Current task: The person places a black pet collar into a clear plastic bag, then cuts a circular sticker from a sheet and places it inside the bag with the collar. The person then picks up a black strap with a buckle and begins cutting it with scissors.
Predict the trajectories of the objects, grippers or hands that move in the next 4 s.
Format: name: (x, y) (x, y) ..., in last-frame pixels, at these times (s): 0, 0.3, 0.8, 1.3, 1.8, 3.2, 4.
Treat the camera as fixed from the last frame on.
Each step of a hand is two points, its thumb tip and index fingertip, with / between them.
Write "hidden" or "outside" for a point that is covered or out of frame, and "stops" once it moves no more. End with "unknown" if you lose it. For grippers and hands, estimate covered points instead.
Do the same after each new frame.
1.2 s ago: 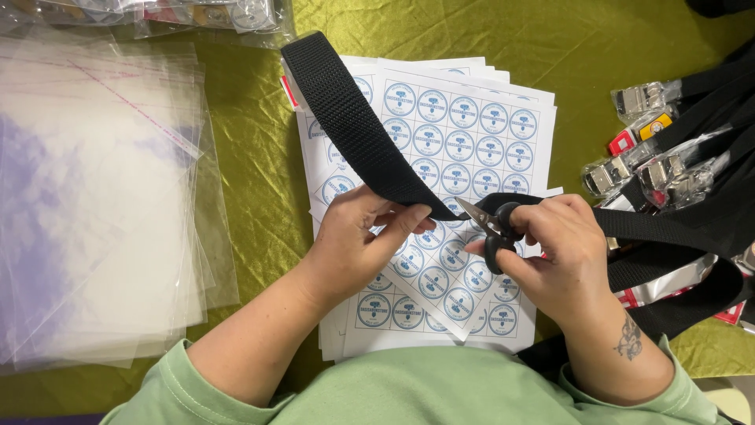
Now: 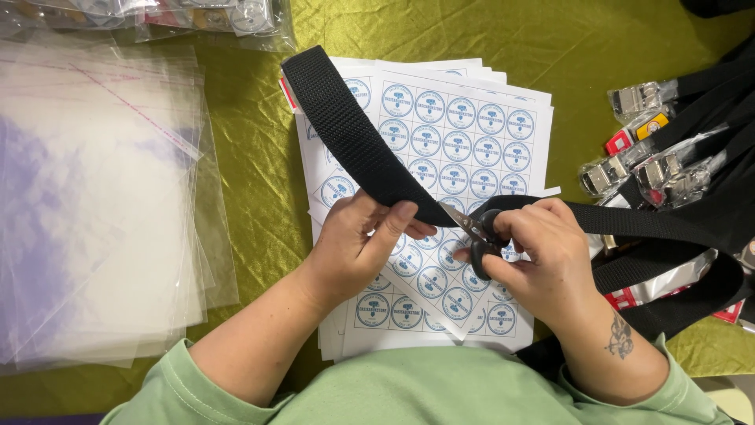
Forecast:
black webbing strap with metal buckle: (439, 214) (438, 217) (436, 217) (441, 218) (442, 231) (443, 254) (435, 191)
small black-handled scissors: (474, 231) (473, 237) (471, 240) (481, 236) (474, 236) (481, 226) (523, 200)
left hand: (412, 209)/(417, 217) (420, 221)/(430, 217) (425, 226)/(435, 224) (429, 228)/(437, 223) (437, 246)/(442, 228) (440, 268)/(423, 268) (355, 160)/(373, 175)
right hand: (487, 246)/(499, 236) (455, 264)/(499, 238) (461, 266)/(494, 242) (483, 248)/(505, 245) (459, 250)/(503, 232) (469, 236)/(508, 221) (494, 207)/(523, 203)

